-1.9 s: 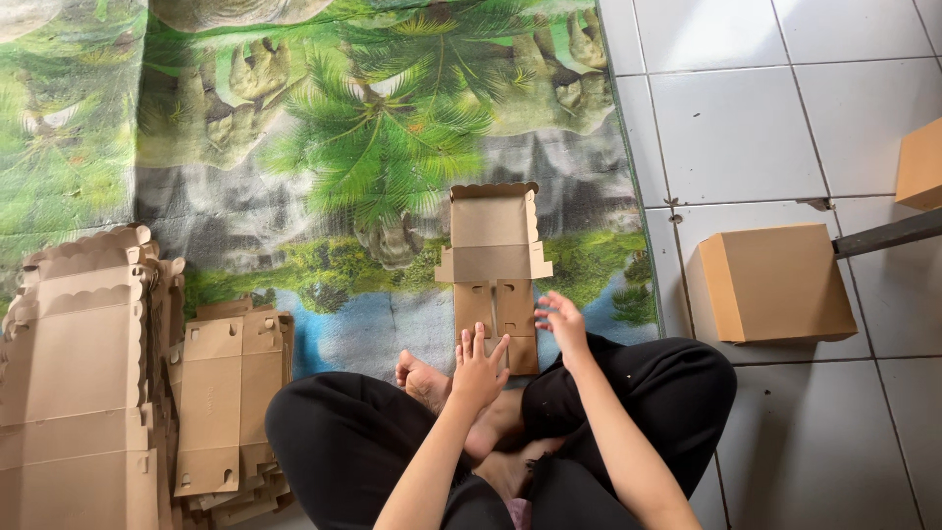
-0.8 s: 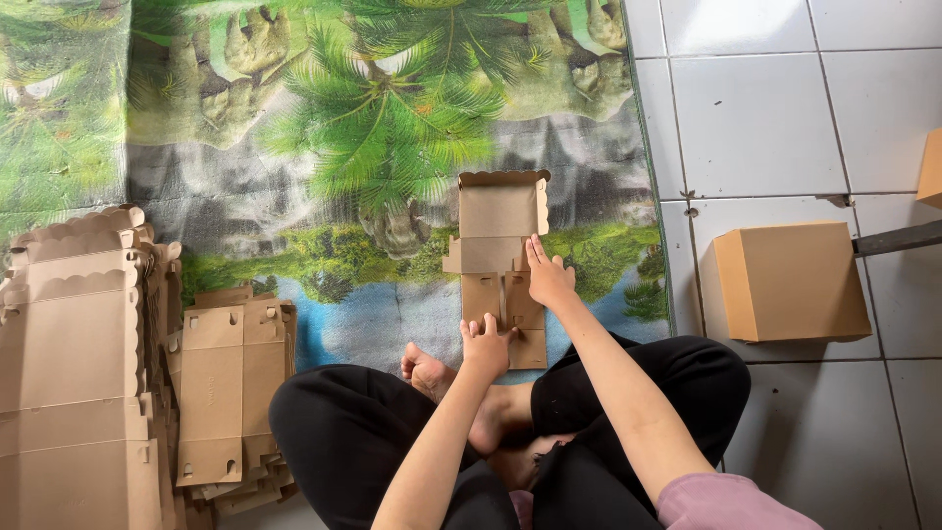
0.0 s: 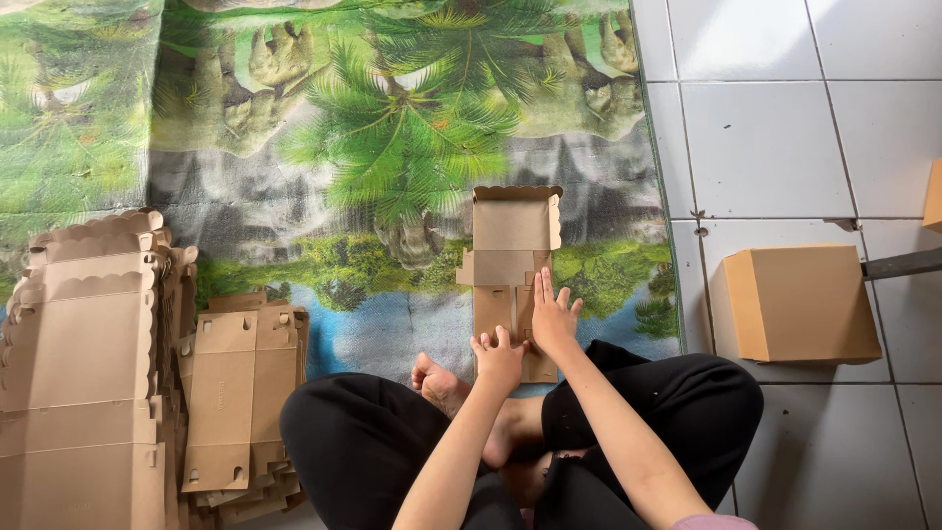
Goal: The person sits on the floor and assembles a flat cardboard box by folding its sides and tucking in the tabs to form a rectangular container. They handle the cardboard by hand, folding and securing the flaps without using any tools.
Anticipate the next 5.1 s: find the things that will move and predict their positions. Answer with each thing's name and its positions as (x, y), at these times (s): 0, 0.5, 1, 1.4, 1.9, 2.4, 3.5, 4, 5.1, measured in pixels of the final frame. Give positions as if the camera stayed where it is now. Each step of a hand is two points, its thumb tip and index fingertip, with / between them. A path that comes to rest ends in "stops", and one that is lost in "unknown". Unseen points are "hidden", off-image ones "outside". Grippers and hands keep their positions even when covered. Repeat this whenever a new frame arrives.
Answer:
left hand: (511, 362)/(526, 343) (509, 365)/(527, 346) (509, 365)/(512, 349) (515, 366)/(520, 349) (505, 373)/(525, 346) (512, 371)/(515, 354) (511, 375)/(524, 349) (509, 375)/(505, 354) (500, 345)/(496, 340)
right hand: (545, 321)/(539, 276) (533, 295)/(519, 251) (493, 315)/(472, 279) (501, 308)/(480, 272) (497, 291)/(479, 255) (496, 308)/(478, 278) (503, 328)/(483, 283) (521, 343)/(503, 316) (508, 376)/(502, 348)

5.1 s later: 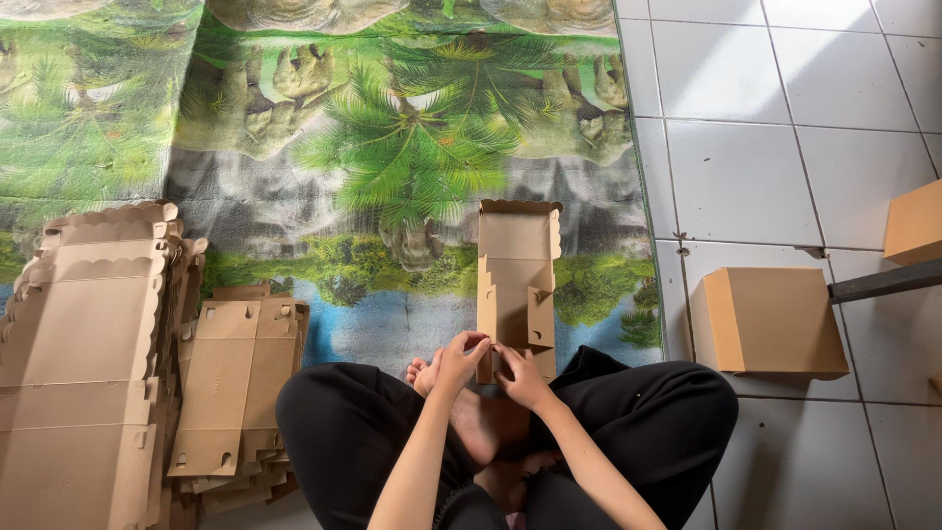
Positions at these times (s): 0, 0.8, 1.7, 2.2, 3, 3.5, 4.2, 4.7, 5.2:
left hand: (491, 341)/(487, 338) (478, 340)/(481, 337) (495, 352)/(489, 353) stops
right hand: (497, 373)/(492, 346) (483, 386)/(500, 379) (498, 352)/(505, 356) (496, 384)/(503, 377) (503, 361)/(503, 363) (499, 353)/(500, 354) (496, 350)/(494, 342) stops

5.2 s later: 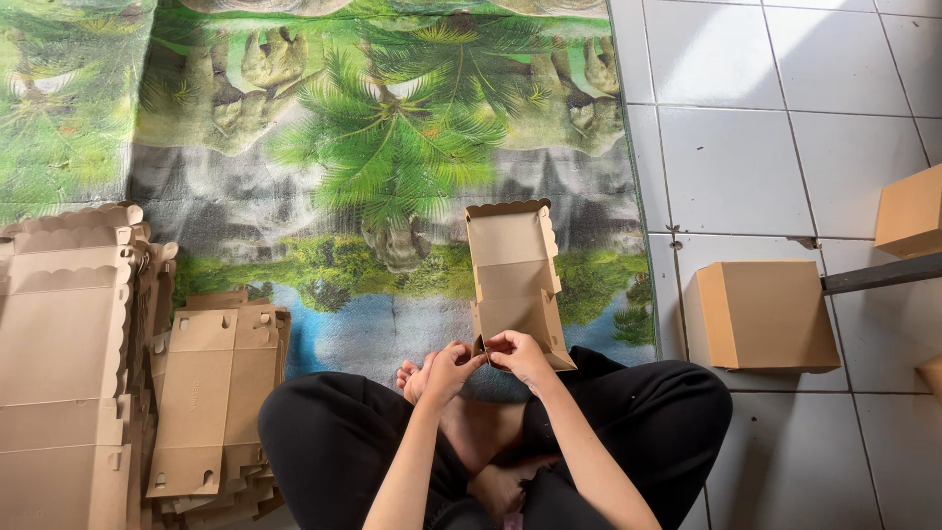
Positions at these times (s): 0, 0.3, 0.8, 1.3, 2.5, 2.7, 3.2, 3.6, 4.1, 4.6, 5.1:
brown cardboard box with scalloped lid: (517, 286) (515, 286) (516, 285) (515, 283) (494, 292) (495, 293) (495, 297) (486, 302) (486, 300) (484, 296) (478, 297)
left hand: (485, 358)/(478, 361) (489, 360)/(482, 358) (490, 358)/(488, 359) (492, 362)/(489, 353) (445, 365)/(450, 341) (449, 353)/(465, 353) (467, 363)/(467, 351) (522, 380)/(502, 372) (516, 379)/(509, 373) (512, 373)/(510, 376) (510, 361)/(508, 365)
right hand: (486, 360)/(486, 343) (489, 358)/(484, 347) (490, 356)/(486, 347) (494, 348)/(493, 346) (521, 345)/(535, 343) (538, 345)/(541, 350) (534, 357)/(540, 346) (531, 356)/(539, 342) (518, 368)/(527, 346) (513, 365)/(524, 348) (512, 363)/(521, 351)

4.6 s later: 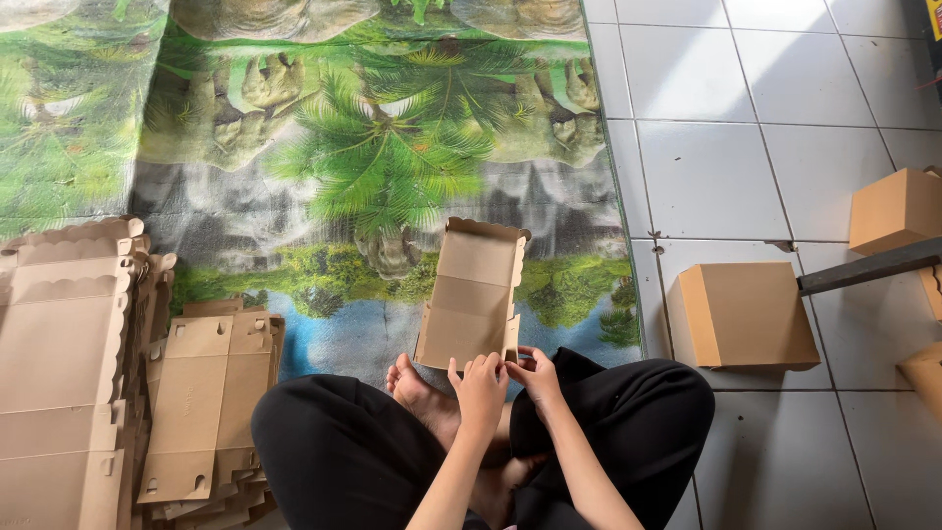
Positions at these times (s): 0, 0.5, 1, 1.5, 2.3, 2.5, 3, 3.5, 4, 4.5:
brown cardboard box with scalloped lid: (473, 296) (467, 298) (465, 298) (457, 307) (490, 296) (487, 299) (488, 297) (492, 298) (495, 321) (493, 324)
left hand: (500, 370)/(498, 372) (499, 359)/(497, 363) (497, 358)/(498, 356) (492, 362)/(497, 360) (455, 336)/(458, 313) (446, 340)/(441, 338) (457, 336)/(456, 334) (455, 336)/(454, 336) (452, 339)/(453, 340) (453, 343)/(449, 346)
right hand: (502, 363)/(513, 348) (501, 362)/(510, 351) (494, 356)/(518, 344) (499, 361)/(505, 367) (539, 346)/(559, 360) (542, 343)/(556, 343) (436, 310)/(456, 295) (457, 296)/(458, 292) (464, 329)/(462, 326) (462, 348)/(461, 346)

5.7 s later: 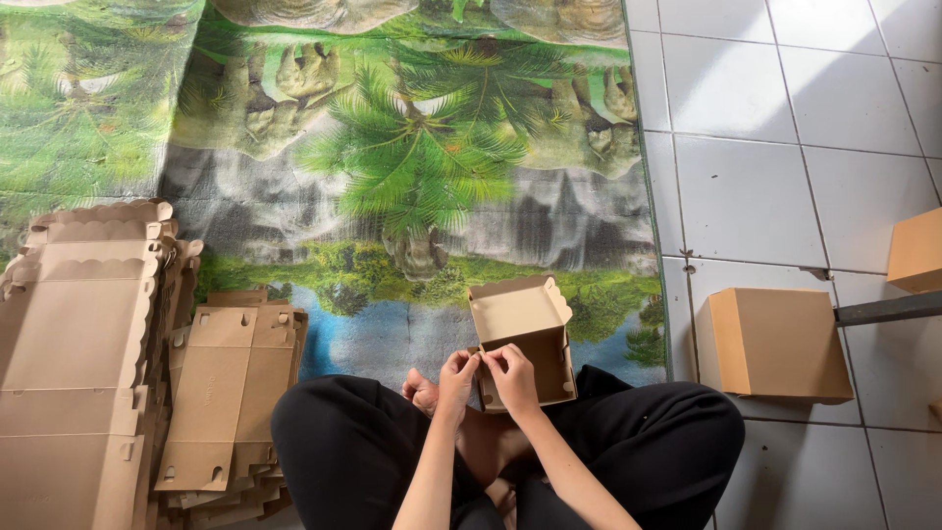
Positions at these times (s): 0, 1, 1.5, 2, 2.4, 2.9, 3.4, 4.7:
brown cardboard box with scalloped lid: (523, 342) (522, 340) (522, 340) (524, 340) (527, 336) (497, 313) (511, 318) (513, 330)
left hand: (478, 357)/(475, 359) (478, 355)/(474, 358) (483, 355)/(478, 359) (475, 351)/(478, 352) (475, 352)/(483, 347) (456, 358)/(448, 345) (484, 360)/(462, 326) (563, 332)/(548, 335)
right hand: (484, 356)/(488, 361) (484, 358)/(488, 362) (484, 352)/(483, 348) (477, 352)/(482, 349) (484, 352)/(491, 356) (523, 308)/(522, 301) (559, 345)/(565, 315) (557, 350)/(563, 334)

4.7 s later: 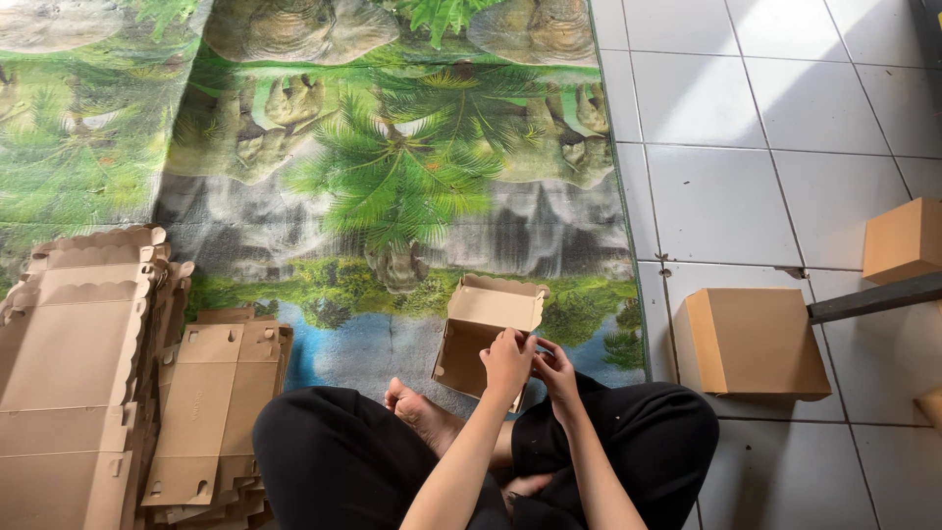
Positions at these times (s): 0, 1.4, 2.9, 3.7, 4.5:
brown cardboard box with scalloped lid: (487, 337) (489, 336) (490, 344) (529, 310) (507, 319)
left hand: (536, 337)/(522, 341) (527, 368)/(525, 366) (518, 361)/(517, 362) (444, 382)/(430, 364) (464, 374)/(439, 363)
right hand: (529, 354)/(535, 339) (531, 352)/(538, 346) (518, 359)/(525, 366) (542, 353)/(539, 367) (553, 335)/(550, 347)

